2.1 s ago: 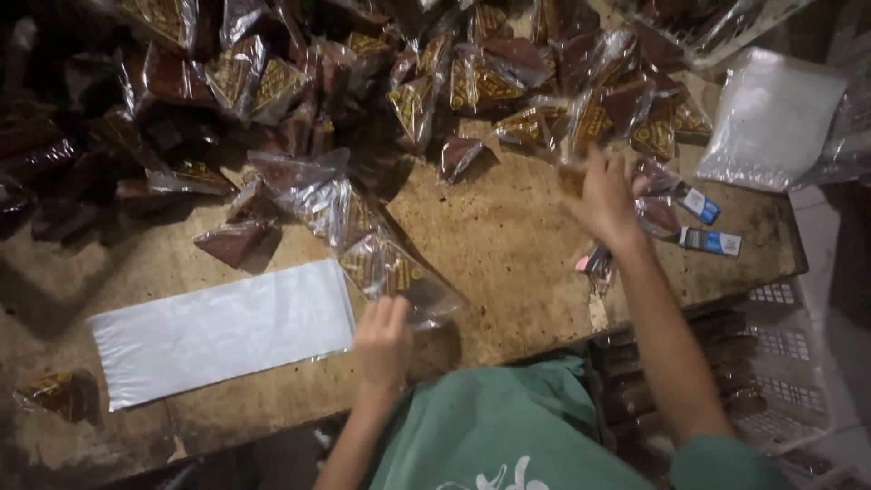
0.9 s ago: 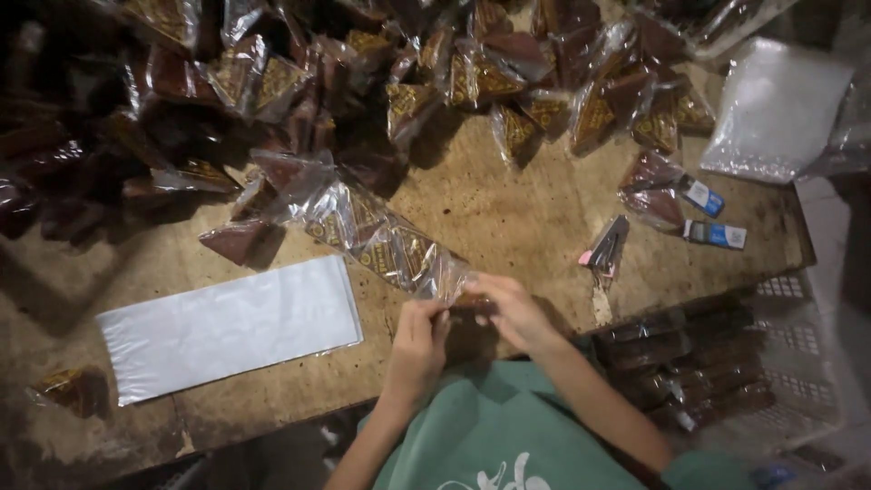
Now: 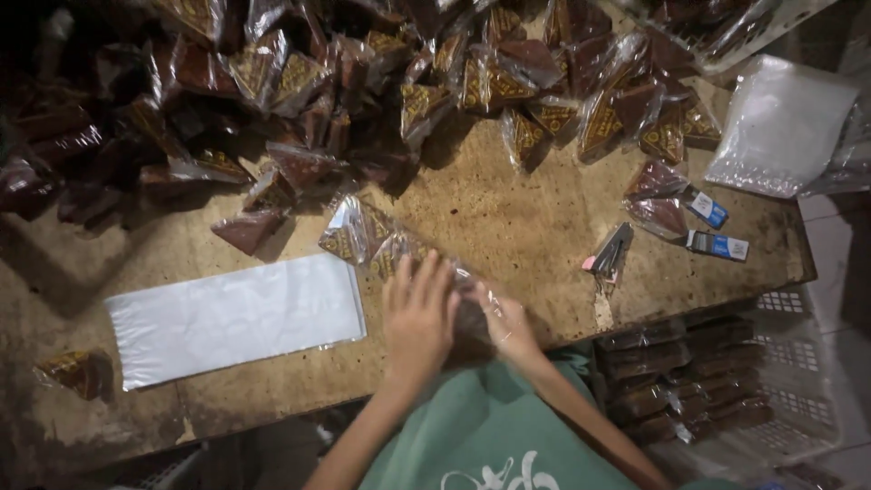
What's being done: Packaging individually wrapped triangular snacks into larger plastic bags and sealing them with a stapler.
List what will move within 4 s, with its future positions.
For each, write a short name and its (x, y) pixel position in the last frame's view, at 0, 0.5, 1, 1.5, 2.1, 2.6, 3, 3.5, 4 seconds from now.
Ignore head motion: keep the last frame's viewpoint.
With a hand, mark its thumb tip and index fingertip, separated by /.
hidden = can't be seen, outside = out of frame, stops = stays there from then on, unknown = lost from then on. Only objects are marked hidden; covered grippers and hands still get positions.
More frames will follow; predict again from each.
clear plastic bag: (401, 259) (469, 285) (489, 297) (508, 324) (542, 295) (532, 294) (539, 281) (544, 277) (558, 272)
pink and metal stapler: (608, 250) (608, 250) (608, 250) (608, 250) (608, 250) (608, 250) (601, 256) (651, 237) (619, 259)
left hand: (454, 297)/(448, 265) (504, 316)/(507, 266) (519, 315)/(519, 296) (521, 355)/(507, 332) (542, 278)/(534, 295) (540, 269)/(528, 282) (556, 291)/(557, 259) (552, 273)/(554, 257) (577, 268)/(577, 263)
right hand: (476, 276)/(465, 310) (546, 262)/(546, 230) (585, 307)/(582, 287) (519, 329)/(515, 288) (543, 307)/(553, 245) (537, 288)/(547, 305) (582, 222)/(588, 220) (720, 198)/(661, 215) (658, 286)/(588, 255)

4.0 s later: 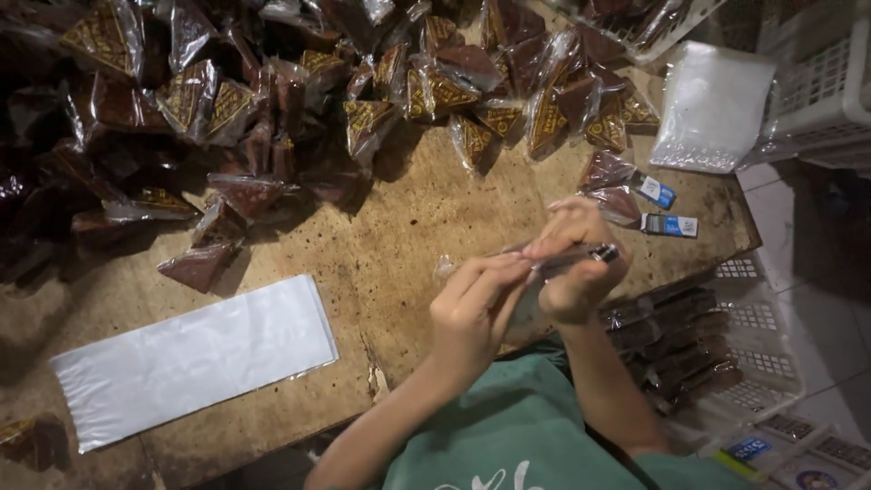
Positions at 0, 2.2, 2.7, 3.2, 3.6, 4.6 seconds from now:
clear plastic bag: (514, 279) (633, 367) (647, 346) hidden hidden hidden
pink and metal stapler: (574, 256) (489, 212) stops
heap of wrapped triangular snacks: (245, 122) (245, 122) (245, 122) (245, 122) (224, 112) (387, 116)
right hand: (605, 286)/(542, 258) (624, 362)/(638, 381) (645, 327)/(677, 336) (676, 229)/(688, 223) (173, 19)/(185, 2) (341, 298)/(321, 267)

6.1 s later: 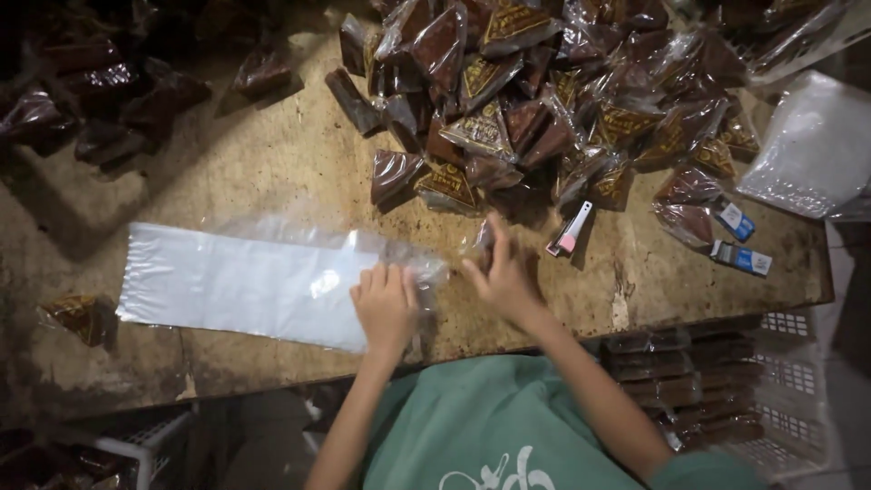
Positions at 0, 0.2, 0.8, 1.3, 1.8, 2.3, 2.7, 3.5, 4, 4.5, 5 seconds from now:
clear plastic bag: (333, 265) (342, 243) (342, 246) (353, 243) (338, 220) (379, 220) (381, 215) (369, 218) (369, 218) (378, 209) (375, 225)
wrapped triangular snack: (480, 242) (484, 243) (430, 265) hidden hidden hidden hidden hidden hidden hidden hidden
wrapped triangular snack: (446, 188) (446, 188) (446, 188) (461, 191) (475, 291) (432, 261) (398, 238) hidden hidden hidden hidden
wrapped triangular snack: hidden hidden hidden (518, 221) (481, 275) (454, 269) hidden hidden hidden hidden hidden
wrapped triangular snack: (395, 177) (395, 177) (395, 177) (395, 177) (395, 177) (395, 177) (395, 177) (392, 170) (421, 188) (455, 221) (455, 221)
wrapped triangular snack: hidden hidden hidden hidden hidden (490, 178) (490, 178) (496, 181) (503, 200) (502, 255) (452, 262)
left hand: (416, 276)/(400, 281) (434, 293)/(415, 271) (444, 303)/(440, 293) (458, 205)/(456, 184) (453, 272)/(437, 235) (444, 293)/(427, 241) (423, 272)/(423, 277) (424, 215)/(413, 193) (447, 209)/(411, 209) (430, 278)/(436, 248) (447, 290)/(441, 287)
right hand: (458, 270)/(484, 220) (471, 267)/(495, 219) (449, 270)/(443, 244) (500, 229)/(517, 211) (477, 304)/(483, 262) (467, 286)/(447, 256) (457, 285)/(452, 276) (479, 193)/(507, 178) (484, 204)/(496, 187) (485, 284)/(506, 233) (448, 277)/(454, 251)

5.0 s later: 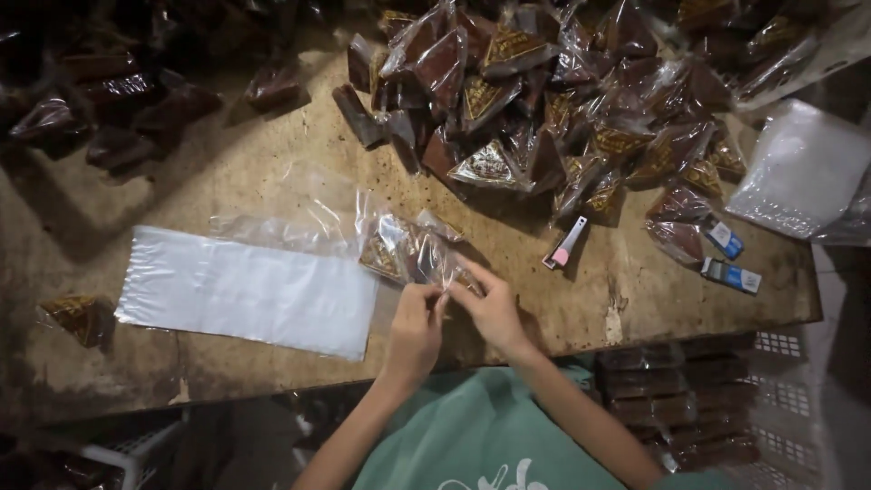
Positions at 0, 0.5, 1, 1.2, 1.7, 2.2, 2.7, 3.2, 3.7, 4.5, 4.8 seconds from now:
clear plastic bag: (374, 231) (382, 234) (375, 226) (375, 226) (382, 234) (373, 220) (359, 211) (358, 211) (365, 220) (407, 247) (426, 253)
wrapped triangular snack: (438, 226) (438, 226) (458, 196) (475, 226) (494, 248) (443, 266) hidden hidden hidden hidden hidden
wrapped triangular snack: (487, 166) (487, 166) (526, 187) (488, 241) (500, 234) (458, 273) hidden hidden hidden hidden hidden
wrapped triangular snack: hidden hidden hidden (386, 174) (386, 174) (386, 174) (386, 174) (464, 205) (471, 281) (471, 276) hidden
left hand: (443, 296)/(437, 293) (469, 295)/(455, 286) (459, 217)/(444, 209) (480, 265)/(464, 267) (469, 293)/(448, 251) (444, 301)/(442, 259) (386, 274)/(399, 278) (406, 264)/(405, 226) (410, 297)/(409, 288) (492, 320)/(485, 306) (497, 308)/(500, 251)
right hand: (445, 284)/(452, 259) (476, 282)/(474, 262) (514, 189)/(520, 177) (496, 229)/(488, 211) (490, 268)/(506, 236) (453, 303)/(454, 247) (421, 198)/(431, 174) (451, 222)/(468, 185) (470, 307)/(476, 261) (473, 296)/(468, 275) (533, 248)/(492, 250)

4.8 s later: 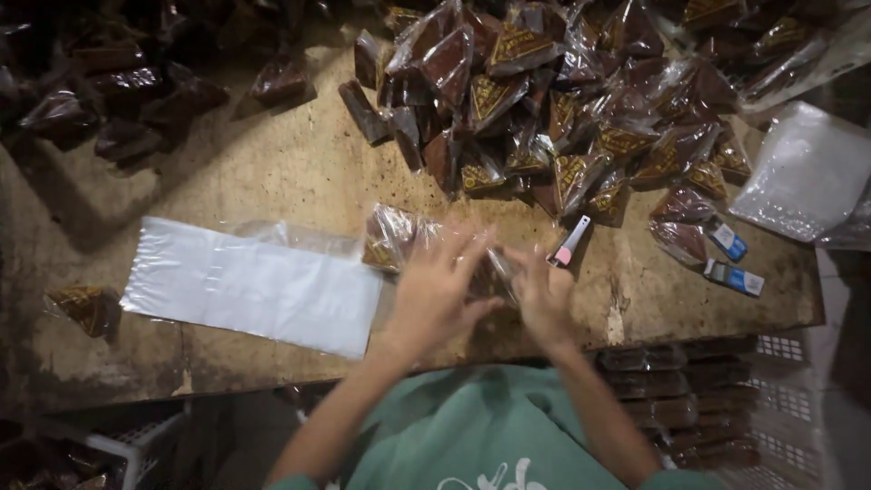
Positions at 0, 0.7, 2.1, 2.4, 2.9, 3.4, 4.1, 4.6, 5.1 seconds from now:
pink and metal stapler: (570, 241) (570, 241) (582, 226) (594, 220) (668, 249) (664, 246) (593, 259) (561, 264) (561, 264)
clear plastic bag: (433, 252) (502, 280) (591, 253) (573, 261) (584, 257) (593, 251) (513, 237) (739, 466) hidden
clear plastic bag: (302, 242) (302, 242) (302, 242) (302, 242) (302, 242) (302, 242) (302, 242) (375, 243) (357, 239)
left hand: (502, 309)/(505, 252) (524, 283)/(511, 282) (583, 275)/(588, 250) (565, 264)/(564, 253) (592, 260)/(585, 249) (600, 274)/(608, 263) (551, 237)/(462, 189) (453, 296)/(432, 255) (437, 285)/(414, 293)
right hand: (539, 248)/(498, 250) (591, 261)/(594, 283) (566, 231)/(574, 251) (617, 205)/(592, 214) (726, 278)/(636, 242) (634, 193)/(633, 246) (544, 288)/(597, 243) (706, 427)/(760, 472) (645, 164)/(643, 141)

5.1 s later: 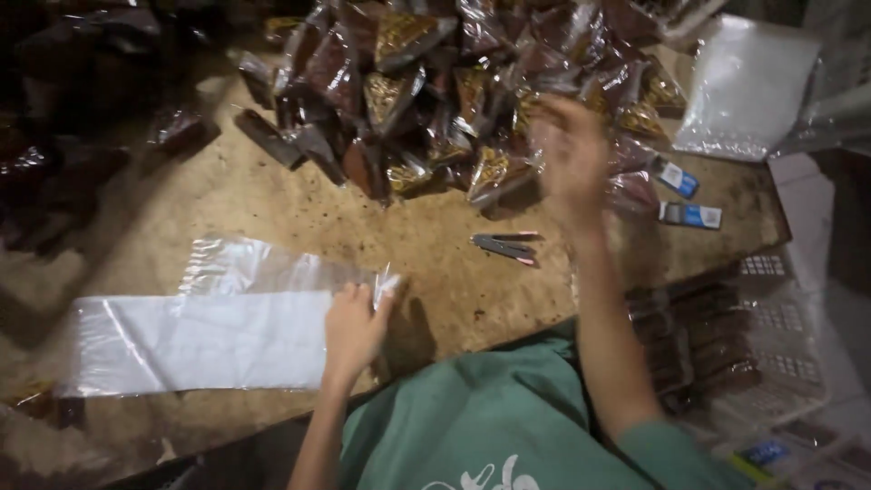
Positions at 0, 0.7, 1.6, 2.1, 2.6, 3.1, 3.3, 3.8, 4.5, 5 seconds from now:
clear plastic bag: (288, 272) (287, 275) (286, 279) (287, 274) (269, 276) (269, 276) (278, 271) (282, 274) (283, 262) (288, 254)
wrapped triangular snack: hidden (364, 240) (425, 265) (403, 294) (394, 294) (386, 291) (383, 290) (364, 286) hidden hidden
wrapped triangular snack: hidden hidden (368, 219) (368, 219) (371, 217) (394, 264) (418, 267) (394, 310) hidden hidden
wrapped triangular snack: (498, 177) (498, 177) (498, 177) (498, 177) (497, 177) (424, 265) (428, 251) (408, 302) hidden hidden
wrapped triangular snack: hidden hidden hidden hidden hidden hidden hidden (405, 161) (412, 142) (399, 238)
left hand: (389, 295)/(372, 307) (398, 304)/(378, 298) (385, 327)/(378, 309) (380, 330)/(375, 325) (389, 269)/(374, 254) (390, 267)/(395, 266) (411, 293)/(349, 250) (420, 331)/(387, 270) (354, 297)/(335, 258) (355, 306)/(365, 272)
right hand: (562, 128)/(556, 104) (372, 253)/(378, 234) (423, 282)/(420, 239) (399, 297)/(392, 287) (464, 195)/(495, 151) (402, 286)/(427, 216) (426, 283)/(435, 230) (411, 335)/(397, 270) (390, 177)/(429, 146) (398, 251)/(414, 217)

